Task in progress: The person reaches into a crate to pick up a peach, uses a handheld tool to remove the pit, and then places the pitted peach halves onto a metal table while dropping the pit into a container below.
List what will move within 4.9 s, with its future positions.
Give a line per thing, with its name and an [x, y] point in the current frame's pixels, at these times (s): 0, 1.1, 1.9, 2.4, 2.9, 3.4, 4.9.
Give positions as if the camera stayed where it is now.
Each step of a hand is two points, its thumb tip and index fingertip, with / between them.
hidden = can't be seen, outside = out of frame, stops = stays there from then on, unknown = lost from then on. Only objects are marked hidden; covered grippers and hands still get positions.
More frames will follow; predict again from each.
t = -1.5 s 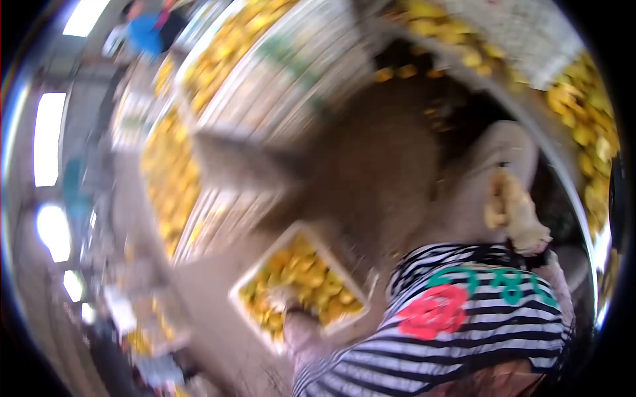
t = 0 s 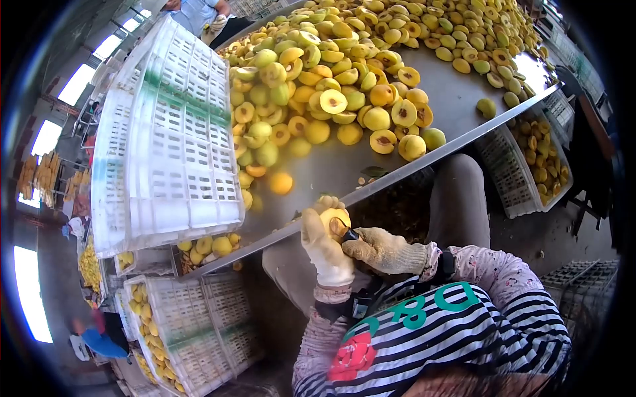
dark-handled pitting tool: [348, 233] [370, 236] [349, 258] [351, 261] [357, 261] [371, 226] [347, 235]
yellow peach half: [335, 221] [362, 219] [341, 246] [330, 262] [330, 271] [330, 280] hidden
left hand: [304, 210]/[324, 202] [347, 188]/[372, 208] [320, 233]/[344, 230] [313, 251]/[333, 245] [354, 245]/[363, 238] [314, 264]/[332, 262] [259, 276]/[256, 269]
right hand: [345, 246]/[347, 248] [382, 226]/[392, 256] [344, 268]/[341, 249] [346, 276]/[341, 264] [366, 274]/[371, 267] [370, 246]/[369, 237] [353, 249]/[353, 242]

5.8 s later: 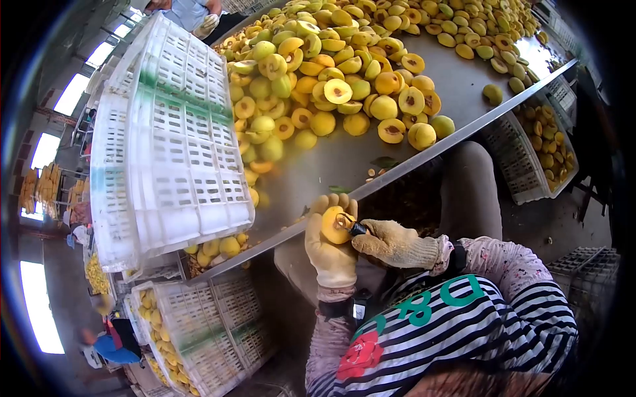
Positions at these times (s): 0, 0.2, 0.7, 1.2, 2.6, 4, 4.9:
dark-handled pitting tool: [356, 227] [366, 213] [360, 243] [355, 242] [357, 243] hidden hidden
yellow peach half: [336, 225] [340, 235] [335, 239] [338, 233] [342, 230] hidden hidden
left hand: [315, 212]/[325, 205] [319, 224]/[327, 215] [311, 225]/[326, 218] [309, 216]/[331, 206] [331, 215]/[346, 201] outside outside
right hand: [356, 241]/[360, 240] [355, 233]/[353, 215] [358, 261]/[360, 253] [349, 255]/[352, 252] [353, 260]/[356, 255] [390, 226]/[390, 219] [398, 219]/[386, 216]

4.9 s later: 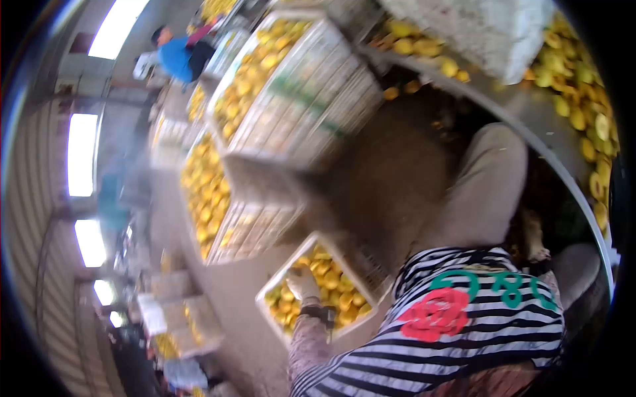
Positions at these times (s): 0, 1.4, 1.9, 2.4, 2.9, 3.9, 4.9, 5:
dark-handled pitting tool: hidden [558, 189] [545, 173] [554, 178] [507, 167] [441, 117] [437, 143] [440, 149]
white plastic crate with green stripe: [477, 30] [276, 40] [330, 134] [353, 136] [387, 155] [367, 155] [388, 167] [392, 165]
left hand: [308, 264]/[305, 268] [365, 189]/[362, 171] [358, 264]/[357, 251] [329, 269]/[333, 265] [319, 204]/[298, 191] [315, 155]/[304, 150] [348, 140]/[336, 142] [352, 140]/[340, 142]
right hand: [524, 218]/[523, 206] [546, 193]/[547, 196] [531, 183]/[533, 185] [540, 180]/[541, 187] [495, 187]/[499, 164] [440, 127]/[452, 118] [432, 151]/[441, 146] [432, 155]/[439, 149]

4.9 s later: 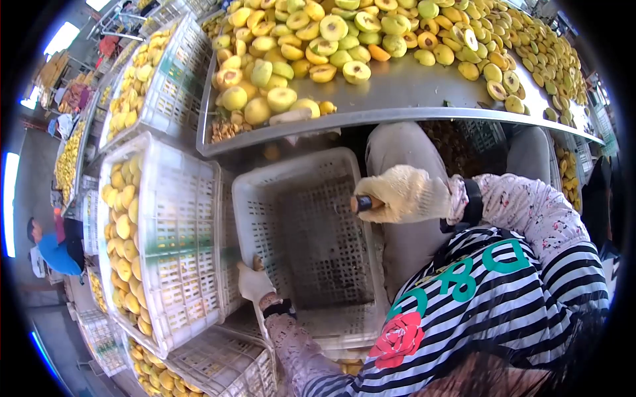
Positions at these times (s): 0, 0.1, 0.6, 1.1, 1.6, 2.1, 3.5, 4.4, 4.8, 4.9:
dark-handled pitting tool: [363, 203] [375, 208] [500, 116] [525, 74] [511, 73] [539, 123] [518, 126] [502, 125] [500, 129] [499, 132]
white plastic crate with green stripe: [310, 248] [313, 244] [478, 131] stops
pale yellow-green peach half: hidden hidden hidden hidden hidden [475, 33] [488, 127] [497, 108] stops
left hand: [256, 258]/[247, 268] [261, 256]/[251, 266] [347, 83]/[330, 53] outside [393, 33]/[378, 19] [484, 44]/[470, 28] [478, 107]/[481, 104] [485, 82]/[484, 82] [493, 88]/[493, 87] [494, 94]/[496, 92]
right hand: [366, 216]/[367, 202] [374, 222]/[371, 208] [497, 123]/[494, 118] [524, 76]/[520, 83] [509, 76]/[516, 95] [540, 129]/[536, 138] [524, 131]/[511, 132] [510, 128]/[495, 138] [506, 131]/[494, 147] [503, 134]/[498, 155]

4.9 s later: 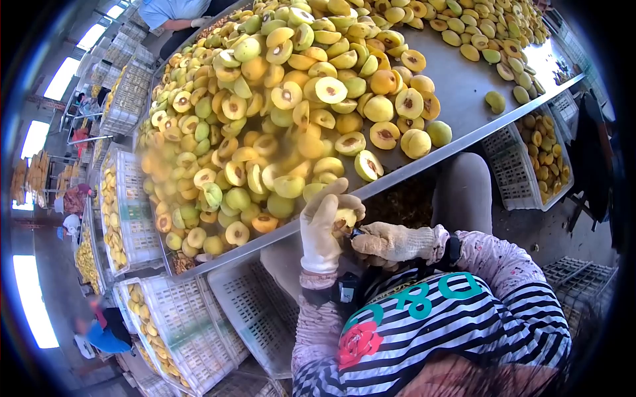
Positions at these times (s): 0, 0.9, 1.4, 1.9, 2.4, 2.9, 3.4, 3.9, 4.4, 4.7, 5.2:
dark-handled pitting tool: [356, 233] [356, 222] [349, 258] [347, 243] [346, 242] [351, 239] [354, 237] [354, 248] [350, 249] [358, 251] [369, 233]
orange peach half: [264, 223] [264, 223] [323, 244] [334, 234] [326, 236] [339, 228] [338, 228] [345, 236] [349, 235] [346, 230] [356, 218]
left hand: [333, 198]/[343, 184] [259, 231]/[244, 229] [297, 233]/[312, 221] [309, 218]/[324, 204] [300, 227]/[310, 206] [311, 219]/[316, 193] [304, 218]/[307, 194] [330, 215]/[337, 194] [333, 208]/[346, 193] [323, 203]/[342, 192] [351, 213]/[358, 196]
right hand: [350, 245]/[360, 256] [360, 229]/[372, 249] [350, 276]/[347, 266] [340, 257]/[346, 254] [341, 259]/[345, 265] [345, 256]/[342, 249] [341, 254]/[343, 238] [345, 263]/[344, 256] [348, 258]/[362, 270] [371, 251]/[384, 271] [362, 244]/[360, 224]

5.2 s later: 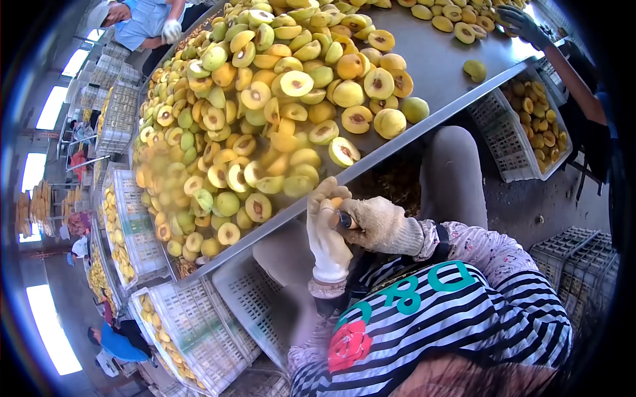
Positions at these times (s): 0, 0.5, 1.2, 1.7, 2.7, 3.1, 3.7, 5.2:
dark-handled pitting tool: [346, 219] [363, 184] [313, 234] [341, 206] [358, 211] [319, 236] [328, 232] [333, 227]
orange peach half: [338, 205] [278, 270] [264, 267] [257, 265] stops
pale yellow peach half: [229, 234] [229, 234] [271, 238] [322, 207] [315, 230] [287, 238] [308, 226] [318, 216]
left hand: [323, 201]/[331, 184] [266, 258]/[271, 248] [255, 232]/[260, 216] [307, 212]/[318, 186] [291, 221]/[311, 211] [259, 231]/[282, 210] [279, 226]/[298, 199] [306, 203]/[317, 181]
right hand: [339, 231]/[336, 212] [358, 210]/[365, 213] [312, 254]/[317, 248] [332, 225]/[335, 207] [350, 228]/[356, 214] [320, 252]/[329, 245] [319, 246]/[320, 232] [327, 246]/[327, 243]

